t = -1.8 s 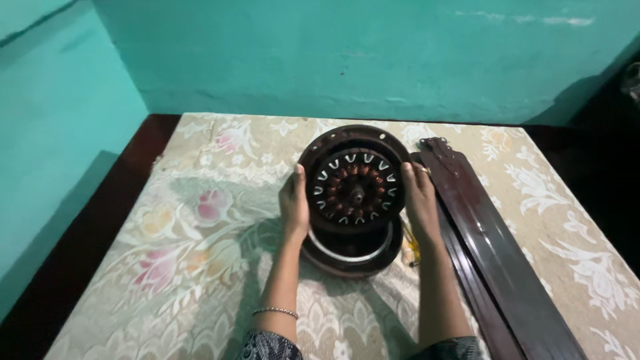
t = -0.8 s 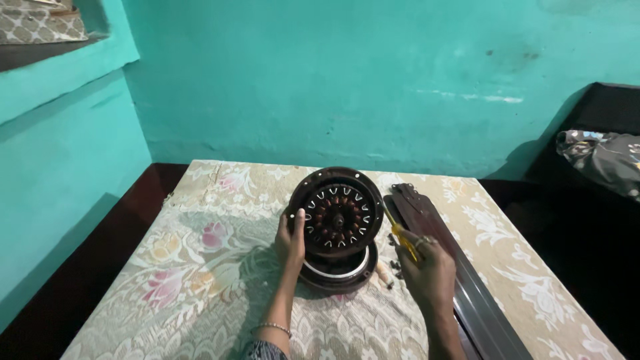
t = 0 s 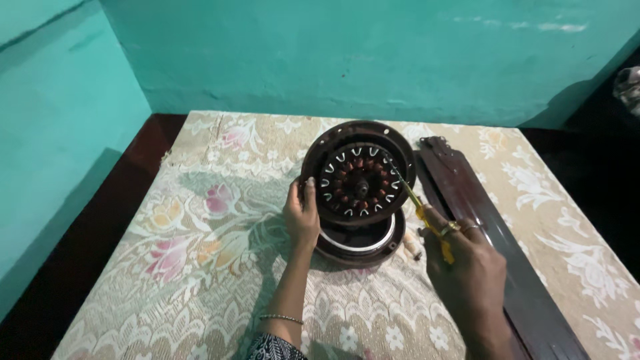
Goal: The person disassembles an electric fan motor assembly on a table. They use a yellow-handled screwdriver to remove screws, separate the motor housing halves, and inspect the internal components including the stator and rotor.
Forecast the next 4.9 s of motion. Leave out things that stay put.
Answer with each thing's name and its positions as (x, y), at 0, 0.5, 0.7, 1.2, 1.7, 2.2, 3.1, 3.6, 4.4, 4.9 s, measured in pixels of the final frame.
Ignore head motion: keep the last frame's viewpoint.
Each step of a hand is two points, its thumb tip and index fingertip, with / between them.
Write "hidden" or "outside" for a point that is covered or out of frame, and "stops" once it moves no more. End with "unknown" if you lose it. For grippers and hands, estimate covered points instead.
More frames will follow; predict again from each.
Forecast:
yellow-handled screwdriver: (426, 216) (429, 216) (432, 219) (423, 216) (397, 250) (379, 244) (380, 249) (436, 263) (378, 256) (408, 233)
left hand: (309, 182)/(310, 177) (310, 183)/(312, 180) (308, 184)/(311, 179) (309, 183)/(310, 180) (303, 183)/(304, 176) (300, 185)/(306, 180) (295, 186)/(306, 183) (293, 189)/(308, 183) (297, 188)/(301, 183) (294, 194)/(307, 185)
right hand: (427, 234)/(428, 208) (436, 236)/(432, 216) (438, 238)/(434, 220) (439, 242)/(429, 230) (398, 268)/(393, 251) (383, 261)/(374, 232) (390, 263)/(383, 249) (439, 283)/(445, 283) (374, 275)/(375, 255) (414, 259)/(411, 231)

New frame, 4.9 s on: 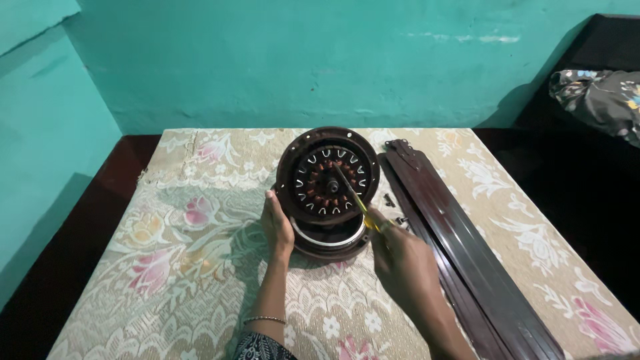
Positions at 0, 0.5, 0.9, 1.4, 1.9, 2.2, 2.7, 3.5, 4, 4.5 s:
yellow-handled screwdriver: (368, 216) (328, 189) (322, 240) (360, 206) (347, 183) (332, 213) (358, 188) (364, 201) (396, 213) (395, 212)
right hand: (376, 239)/(373, 217) (332, 194)/(330, 192) (330, 250)/(325, 228) (366, 223)/(361, 207) (350, 195)/(347, 191) (324, 229)/(316, 225) (353, 197)/(350, 174) (380, 216)/(383, 211) (412, 230)/(402, 213) (406, 227)/(405, 219)

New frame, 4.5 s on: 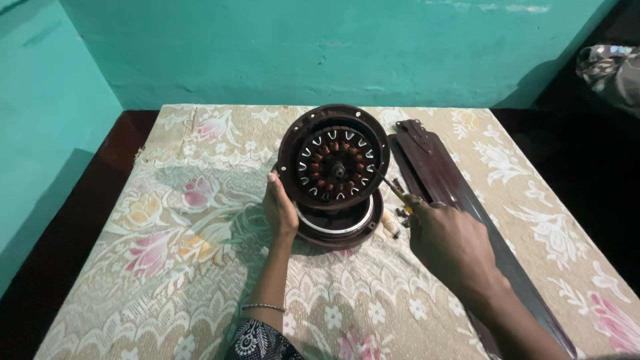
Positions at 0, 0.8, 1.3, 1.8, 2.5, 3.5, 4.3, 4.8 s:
yellow-handled screwdriver: (406, 201) (348, 216) (339, 235) (313, 204) (379, 188) (399, 235) (372, 227) (372, 227)
right hand: (418, 218)/(416, 209) (357, 237)/(356, 217) (353, 250)/(355, 251) (340, 228)/(341, 225) (403, 208)/(401, 198) (398, 248)/(413, 225) (302, 171)/(350, 123) (293, 176)/(359, 132)

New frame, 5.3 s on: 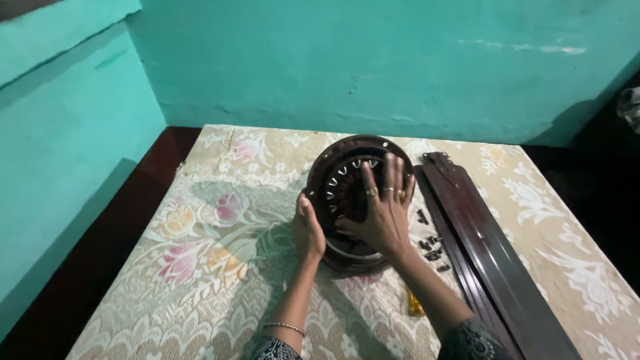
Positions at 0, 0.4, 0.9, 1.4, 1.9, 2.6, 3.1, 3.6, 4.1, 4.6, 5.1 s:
yellow-handled screwdriver: (413, 298) (413, 298) (413, 298) (413, 298) (413, 298) (413, 298) (450, 264) (376, 198) (342, 211) (374, 243) (410, 262)
left hand: (303, 202)/(302, 191) (305, 201)/(307, 188) (305, 202)/(300, 189) (306, 206)/(302, 191) (306, 206)/(303, 188) (307, 207)/(300, 187) (304, 212)/(300, 191) (304, 214)/(300, 192) (305, 211)/(299, 191) (297, 206)/(297, 187) (308, 205)/(305, 193)
right hand: (337, 224)/(373, 163) (327, 209)/(376, 163) (328, 213)/(376, 159) (332, 218)/(368, 163) (371, 208)/(398, 182) (431, 217)/(430, 219) (425, 251)/(442, 223) (385, 200)/(378, 181) (359, 223)/(352, 214) (383, 266)/(363, 229) (432, 274)/(412, 256)

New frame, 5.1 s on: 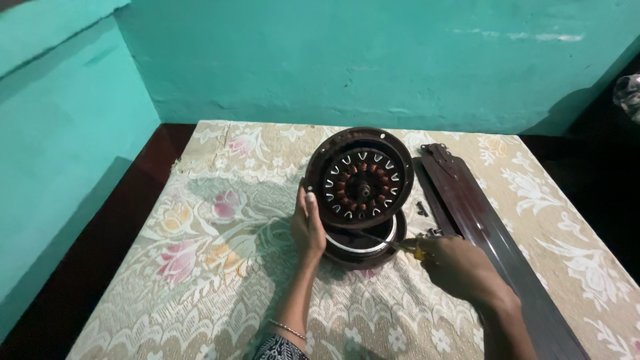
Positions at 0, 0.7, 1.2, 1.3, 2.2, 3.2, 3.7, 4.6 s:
dark brown motor housing half with copper stator and shaft: (358, 178) (359, 181) (363, 183) (364, 183) (248, 211) (249, 208) stops
yellow-handled screwdriver: (412, 249) (419, 277) (419, 277) (419, 277) (419, 277) (419, 277) (419, 277) (413, 189)
left hand: (308, 196)/(305, 184) (312, 192)/(318, 206) (312, 184)/(313, 206) (312, 183)/(313, 202) (187, 200)/(192, 201) (199, 190)/(171, 177) (293, 201)/(277, 182) (330, 209)/(326, 189)
right hand: (433, 260)/(414, 243) (413, 194)/(426, 171) (412, 162)/(400, 162) (413, 163)/(403, 164) (303, 208)/(299, 207) (355, 224)/(362, 216) (414, 270)/(421, 263) (415, 201)/(416, 178)

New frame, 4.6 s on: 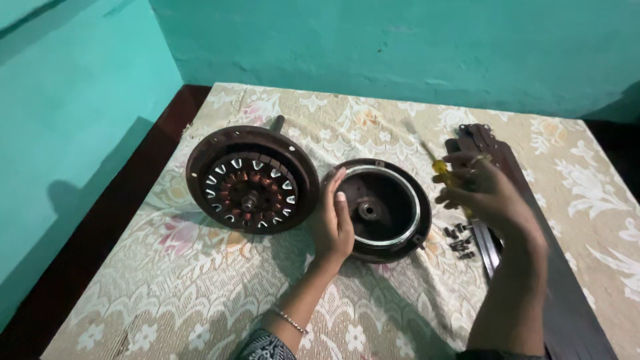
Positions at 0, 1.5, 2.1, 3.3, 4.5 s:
yellow-handled screwdriver: (444, 174) (422, 158) (420, 164) (410, 161) (397, 162)
left hand: (341, 190)/(339, 166) (343, 191)/(330, 165) (344, 191)/(331, 163) (338, 190)/(328, 164) (329, 197)/(331, 178)
right hand: (445, 189)/(449, 162) (432, 141)/(448, 117) (424, 147)/(436, 129) (410, 146)/(426, 129) (397, 146)/(405, 141)

